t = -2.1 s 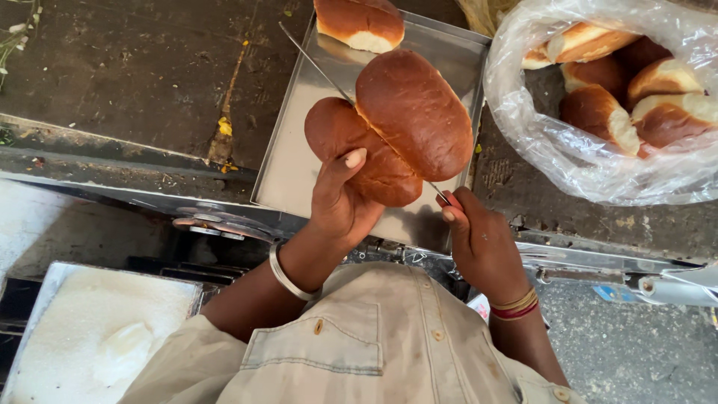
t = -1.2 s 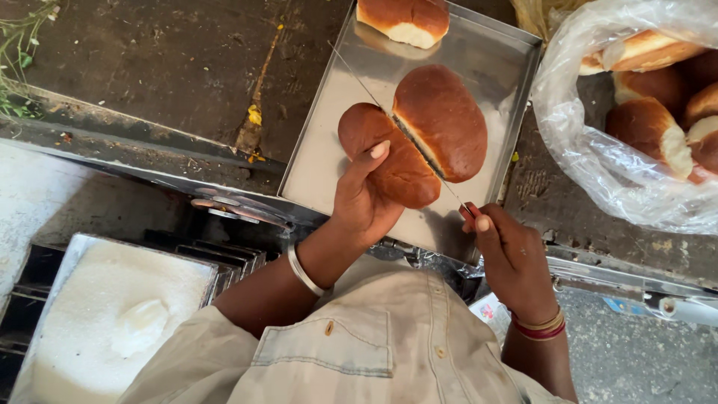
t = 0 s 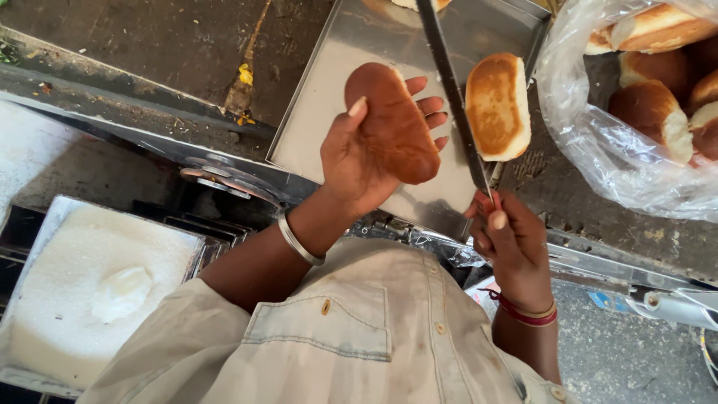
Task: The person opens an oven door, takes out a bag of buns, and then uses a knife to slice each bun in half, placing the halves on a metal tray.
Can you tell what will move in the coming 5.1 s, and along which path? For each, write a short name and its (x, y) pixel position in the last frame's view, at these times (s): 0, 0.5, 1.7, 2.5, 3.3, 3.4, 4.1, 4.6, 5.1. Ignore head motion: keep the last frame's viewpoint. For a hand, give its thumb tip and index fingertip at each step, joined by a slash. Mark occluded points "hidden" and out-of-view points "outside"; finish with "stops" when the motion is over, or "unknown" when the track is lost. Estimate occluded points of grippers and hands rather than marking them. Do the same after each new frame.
long serrated knife with red handle: (454, 95) (423, 105) (391, 101) (412, 91) (407, 92) (404, 88) (375, 99) (491, 73) (464, 69)
brown bread bun: (392, 122) (393, 121) (360, 45) (405, 117) (415, 133) (412, 126) (392, 130) (340, 64) (347, 20)
left hand: (361, 106)/(419, 85) (351, 95)/(414, 87) outside (401, 109)/(420, 78) (427, 138)/(424, 105) (417, 125)/(412, 97) (366, 157)/(396, 78) (332, 101)/(315, 24) (342, 58)/outside
right hand: (500, 208)/(470, 213) (464, 207)/(441, 200) (432, 202)/(424, 206) (440, 201)/(424, 207) (446, 193)/(429, 205) (447, 189)/(431, 203) (456, 190)/(437, 201) (495, 185)/(469, 193) (451, 163)/(457, 162)

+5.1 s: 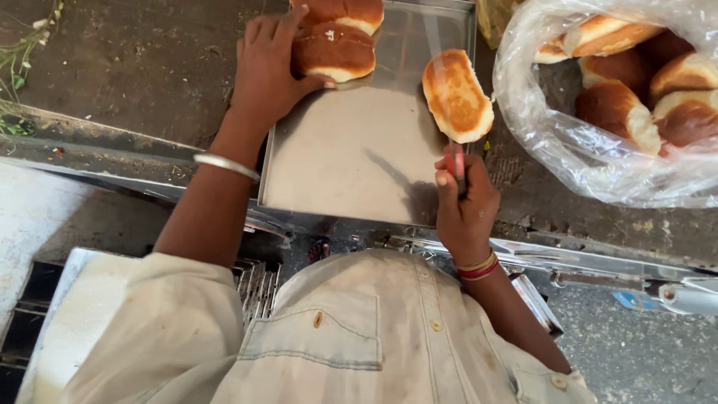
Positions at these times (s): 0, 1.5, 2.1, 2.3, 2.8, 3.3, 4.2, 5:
long serrated knife with red handle: (444, 84) (424, 90) (409, 84) (412, 85) (418, 84) (347, 144) (519, 96) outside
brown bread bun: (457, 95) (394, 100) (378, 94) (410, 114) (419, 130) (359, 167) (365, 92) (269, 108)
brown bread bun: (611, 34) (611, 34) (611, 34) (611, 34) (611, 34) (611, 34) (611, 34) (596, 67)
left hand: (333, 85)/(301, 5) (346, 61)/(416, 64) (341, 50)/(399, 38) (369, 86)/(405, 69) (407, 129)/(418, 99) (354, 199)/(357, 116) (350, 117)/(348, 42) unknown
right hand: (443, 172)/(449, 170) (444, 202)/(436, 200) (437, 206)/(435, 205) (435, 198)/(438, 194) (444, 200)/(443, 204) (429, 224)/(424, 220) (524, 210)/(502, 204) (651, 273)/(609, 251)

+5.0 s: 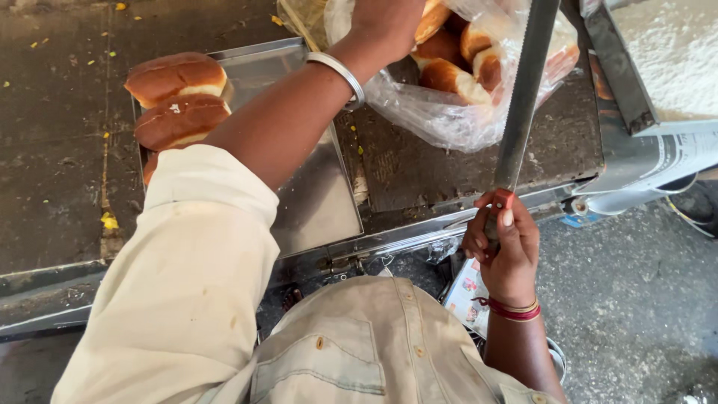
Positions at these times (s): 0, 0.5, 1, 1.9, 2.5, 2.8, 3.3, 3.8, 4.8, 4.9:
long serrated knife with red handle: (524, 95) (465, 82) (263, 128) (269, 137) (275, 144) (252, 152) (256, 148) (270, 141) (268, 136) (265, 135)
brown bread bun: (353, 73) (340, 101) (183, 184) (174, 188) (179, 179) (169, 161) (155, 156) (210, 172) (282, 186) (280, 189)
right hand: (508, 212)/(478, 205) (450, 206)/(432, 197) (334, 252)/(322, 247) (316, 256)/(311, 247) (321, 256)/(318, 246) (317, 258)/(325, 260) (310, 263)/(320, 260) (314, 258)/(328, 255) (325, 240)/(331, 238) (329, 236)/(333, 242)

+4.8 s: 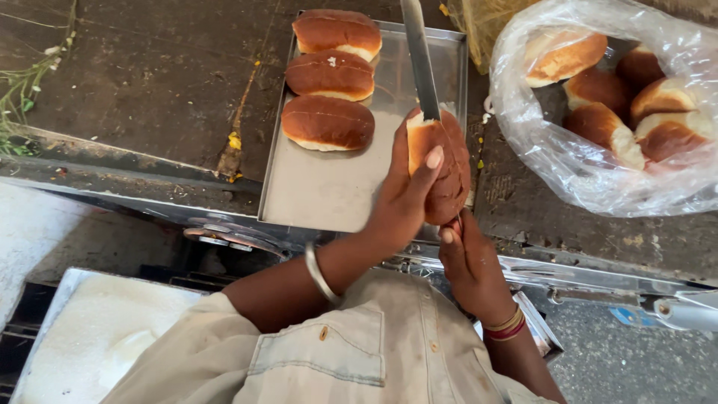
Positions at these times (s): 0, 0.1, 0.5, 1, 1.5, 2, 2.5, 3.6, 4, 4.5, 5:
long serrated knife with red handle: (432, 114) (435, 113) (407, 134) (568, 123) (608, 128) (689, 159) (698, 157) (665, 147) (661, 137) (467, 114) (462, 123)
brown bread bun: (439, 164) (445, 166) (423, 181) (427, 55) (429, 42) stops
brown bread bun: (563, 56) (563, 56) (563, 56) (563, 56) (563, 56) (570, 55) (574, 55) (585, 83) (522, 116) (413, 94) (426, 76)
left hand: (427, 155)/(418, 113) (433, 155)/(428, 101) (408, 195)/(428, 152) (423, 67)/(416, 26) (417, 59)/(414, 6) (574, 78)/(578, 72) (552, 71)/(580, 47) (599, 89)/(601, 65) (529, 135)/(521, 116) (365, 71)/(432, 60) (356, 34)/(451, 39)
right hand: (445, 229)/(443, 229) (454, 227)/(449, 234) (457, 243)/(446, 254) (539, 242)/(503, 238) (570, 243)/(536, 235) (621, 253)/(578, 240) (627, 259)/(591, 248) (601, 252)/(572, 244) (578, 251)/(546, 230) (470, 240)/(450, 238) (470, 245)/(457, 252)

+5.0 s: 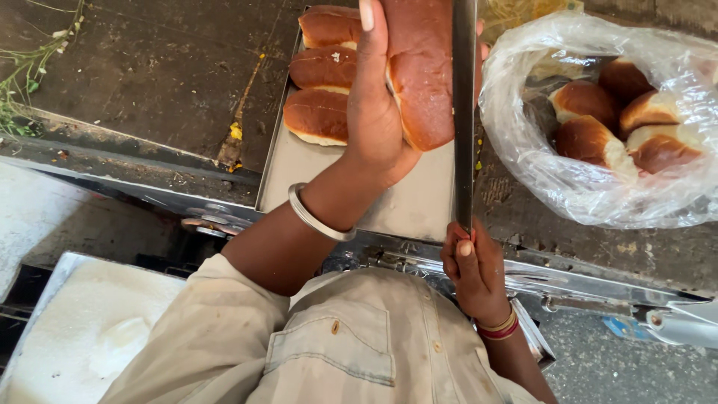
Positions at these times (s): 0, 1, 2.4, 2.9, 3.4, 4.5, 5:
long serrated knife with red handle: (463, 118) (469, 112) (630, 142) outside outside (444, 123) (426, 139)
brown bread bun: (430, 65) (457, 165) (440, 88) (451, 95) stops
brown bread bun: (593, 147) (593, 147) (593, 147) (619, 145) (636, 121) (392, 91) (371, 68)
left hand: (362, 19)/(457, 29) (449, 169)/(446, 112) (413, 104)/(412, 60) (604, 135)/(616, 115) (592, 128)/(638, 97) (397, 129)/(393, 80) (342, 52)/(349, 10)
right hand: (466, 239)/(453, 247) (468, 229)/(448, 245) (579, 257)/(532, 257) (644, 285)/(586, 273) (662, 304)/(605, 286) (467, 241)/(445, 249) (456, 246)/(440, 255)

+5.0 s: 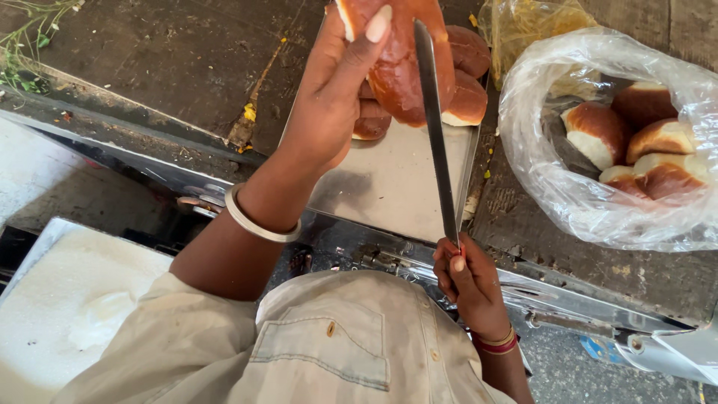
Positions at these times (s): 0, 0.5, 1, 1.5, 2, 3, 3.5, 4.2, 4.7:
long serrated knife with red handle: (438, 140) (463, 135) (456, 130) (480, 132) (464, 134) (457, 131) (581, 153) (539, 121) (629, 110)
brown bread bun: (402, 56) (440, 85) (437, 86) (462, 177) (456, 130) (455, 156) (433, 140) stops
clear plastic bag of buns: (615, 139) (615, 139) (615, 139) (615, 139) (615, 139) (615, 139) (615, 139) (615, 139) (655, 158)
left hand: (373, 35)/outside (437, 94)/(404, 0) (431, 114)/(411, 40) (463, 185)/(448, 114) (449, 151)/(436, 105) (451, 171)/(437, 126) (427, 165)/(443, 168) (452, 205)/(458, 230) (361, 172)/(365, 186)
right hand: (454, 251)/(436, 258) (461, 246)/(438, 252) (461, 241)/(439, 247) (465, 243)/(441, 247) (458, 243)/(440, 250) (468, 246)/(450, 255) (534, 257)/(497, 256) (529, 212)/(546, 206) (606, 194)/(611, 165)

